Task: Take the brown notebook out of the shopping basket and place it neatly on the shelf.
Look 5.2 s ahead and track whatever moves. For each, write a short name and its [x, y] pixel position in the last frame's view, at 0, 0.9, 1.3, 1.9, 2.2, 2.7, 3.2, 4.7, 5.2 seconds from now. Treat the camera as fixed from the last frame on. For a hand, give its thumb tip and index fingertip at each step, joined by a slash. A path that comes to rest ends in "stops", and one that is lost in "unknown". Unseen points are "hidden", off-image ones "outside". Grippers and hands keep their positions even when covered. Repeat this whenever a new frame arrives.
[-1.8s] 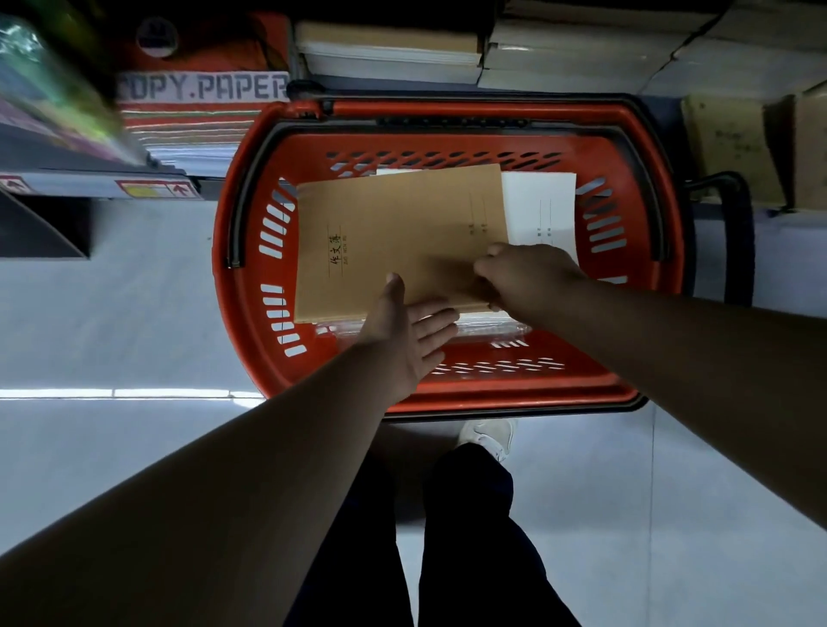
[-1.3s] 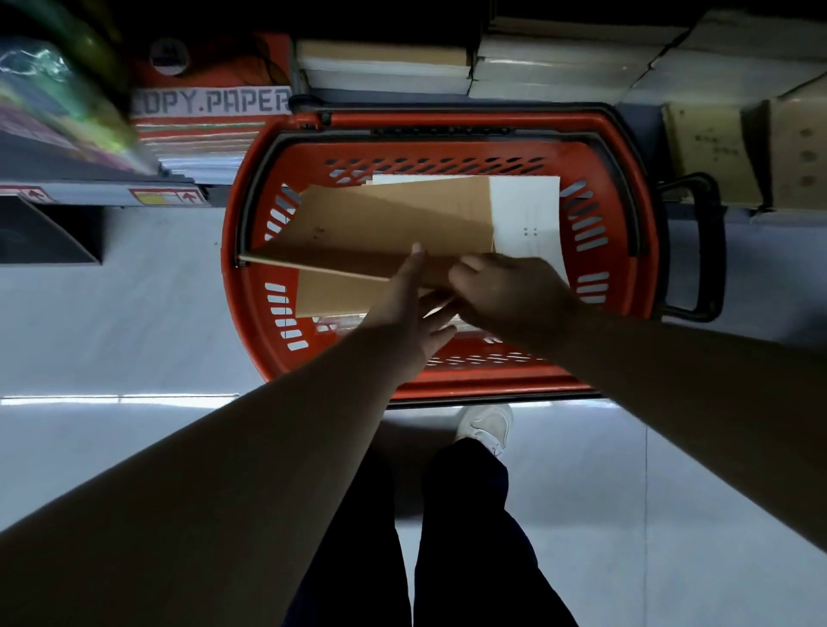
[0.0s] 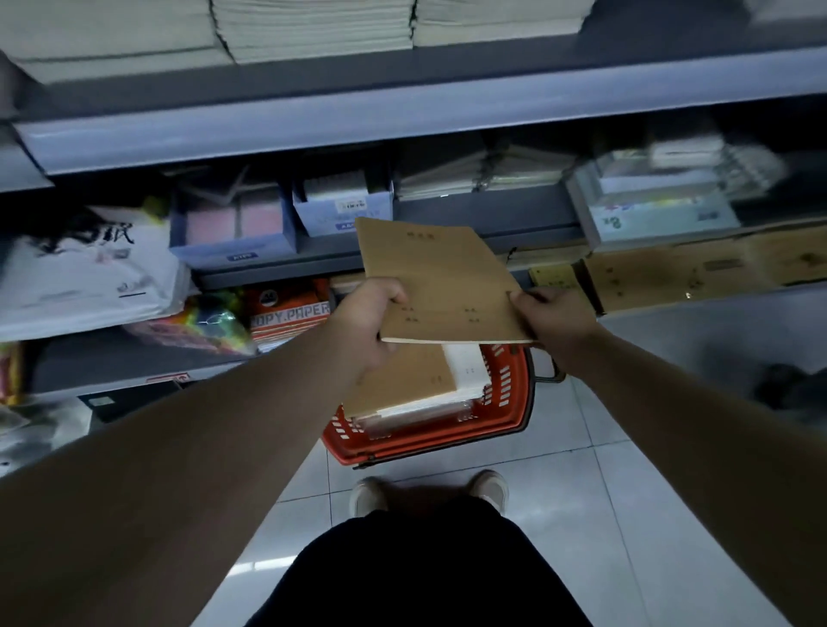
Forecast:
brown notebook: [437, 278] [476, 131] outside outside outside outside outside outside outside
left hand: [409, 304]/[409, 296] [384, 192]/[398, 153] [426, 22]/outside outside [536, 12]/[526, 24] outside outside outside [236, 114]/[351, 171]
right hand: [508, 291]/[508, 314] [617, 150]/[606, 196] [723, 19]/[690, 100] outside/[694, 42] outside/[659, 9] [569, 49]/outside outside outside [506, 122]/[476, 191]

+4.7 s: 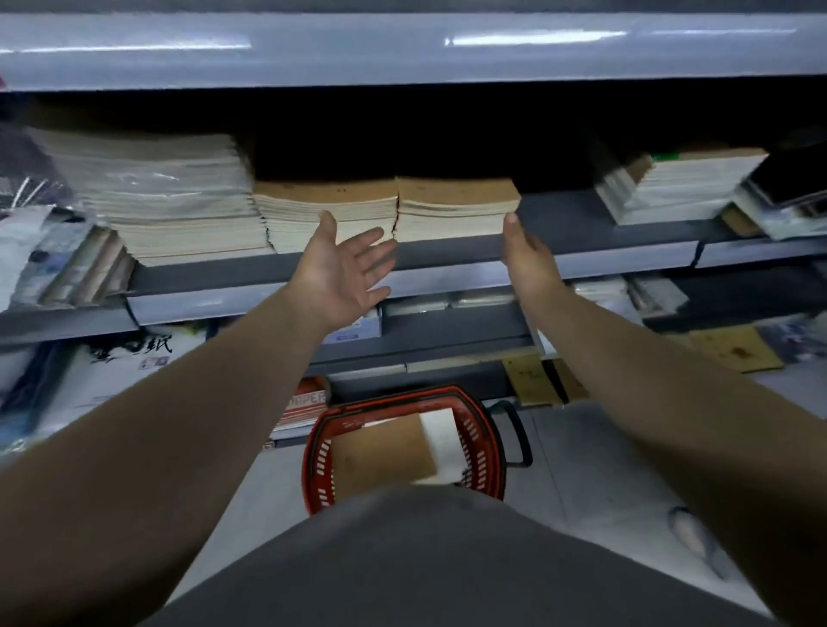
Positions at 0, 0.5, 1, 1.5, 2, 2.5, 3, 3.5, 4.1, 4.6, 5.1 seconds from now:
left hand: [326, 213]/[388, 235] [281, 317]/[348, 339] [319, 358]/[359, 383] [348, 406]/[373, 426] [362, 461]/[385, 486] [367, 481]/[385, 496] [369, 486]/[369, 484] [356, 473]/[359, 472] [359, 479]/[356, 476] [358, 488]/[368, 480] [349, 463]/[360, 464]
right hand: [508, 215]/[494, 245] [440, 327]/[427, 356] [423, 378]/[417, 404] [430, 412]/[432, 423] [410, 469]/[411, 460] [408, 471]/[409, 464] [421, 500]/[401, 490] [412, 456]/[424, 450] [423, 463]/[434, 472] [444, 467]/[451, 467] [458, 459]/[466, 469]

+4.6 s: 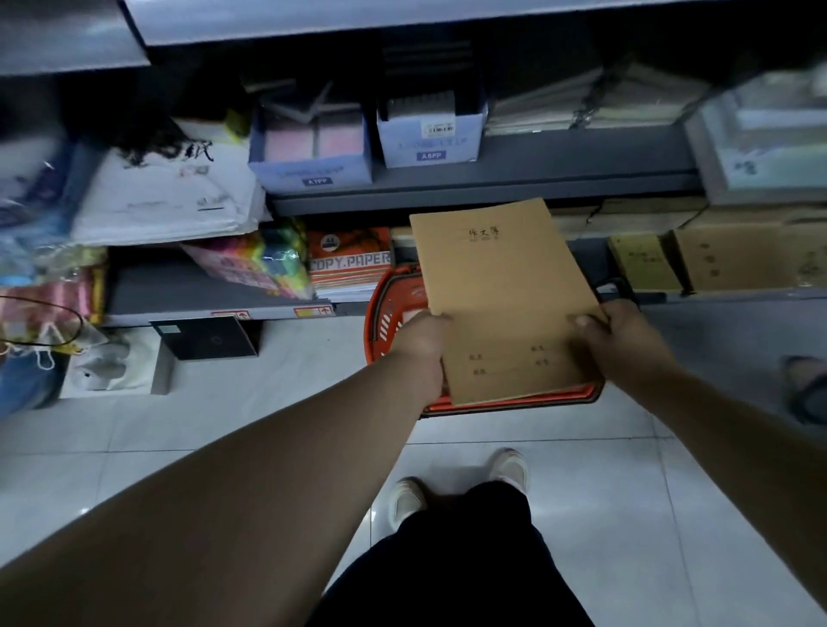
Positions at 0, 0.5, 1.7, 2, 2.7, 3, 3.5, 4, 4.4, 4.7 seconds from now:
brown notebook: [504, 300] [596, 216] outside outside outside outside outside outside outside outside
left hand: [454, 325]/[466, 319] [473, 249]/[497, 246] outside outside outside outside outside outside outside outside
right hand: [577, 313]/[582, 317] [656, 266]/[665, 287] outside outside outside outside outside outside outside outside

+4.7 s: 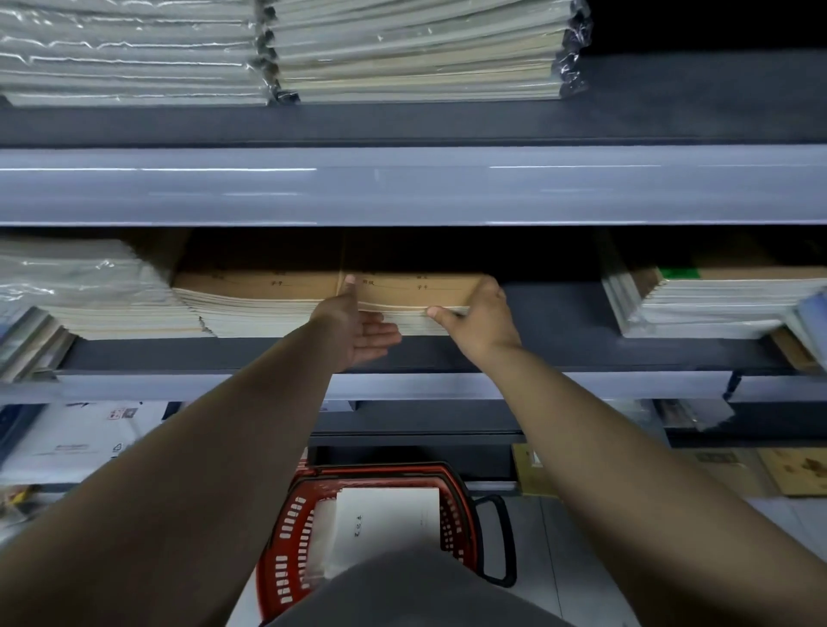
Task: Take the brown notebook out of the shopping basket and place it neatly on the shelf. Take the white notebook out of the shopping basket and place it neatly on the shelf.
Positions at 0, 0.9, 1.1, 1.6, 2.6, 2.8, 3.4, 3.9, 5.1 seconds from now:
left hand: [355, 275]/[386, 325] [258, 347]/[329, 362] [211, 387]/[296, 398] [102, 514]/[222, 492] outside/[258, 605] [204, 588]/[278, 557] [310, 514]/[340, 517] [335, 508]/[357, 516] [359, 544]/[380, 575]
right hand: [428, 306]/[470, 287] [441, 335]/[470, 329] [407, 378]/[440, 366] [322, 526]/[326, 516] outside [370, 586]/[353, 590] [384, 516]/[389, 516] [392, 515]/[388, 530] [398, 567]/[399, 542]

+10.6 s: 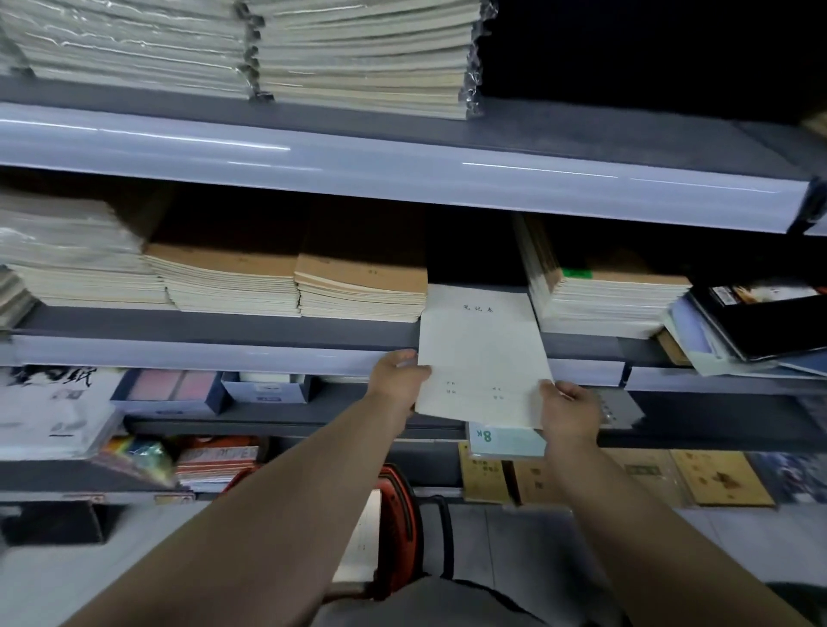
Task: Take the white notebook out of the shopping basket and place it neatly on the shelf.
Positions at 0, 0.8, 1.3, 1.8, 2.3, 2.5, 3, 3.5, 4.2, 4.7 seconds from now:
white notebook: [481, 354] [470, 317] [463, 299] [462, 303] [464, 296] [466, 294] [478, 278] [478, 278] [478, 278] hidden
left hand: [427, 371]/[421, 358] [454, 366]/[425, 326] [429, 335]/[418, 329] [441, 339]/[418, 339] [416, 329]/[424, 335] [421, 324]/[427, 325] [393, 290]/[426, 315] [356, 355]/[392, 374] [309, 503]/[329, 512] [340, 498]/[354, 504]
right hand: [542, 382]/[547, 387] [517, 371]/[536, 332] [514, 337]/[529, 326] [523, 347]/[532, 341] [521, 326]/[528, 334] [519, 326]/[528, 333] [538, 310]/[527, 319] [513, 370]/[487, 386] [410, 481]/[392, 509] [365, 519]/[371, 522]

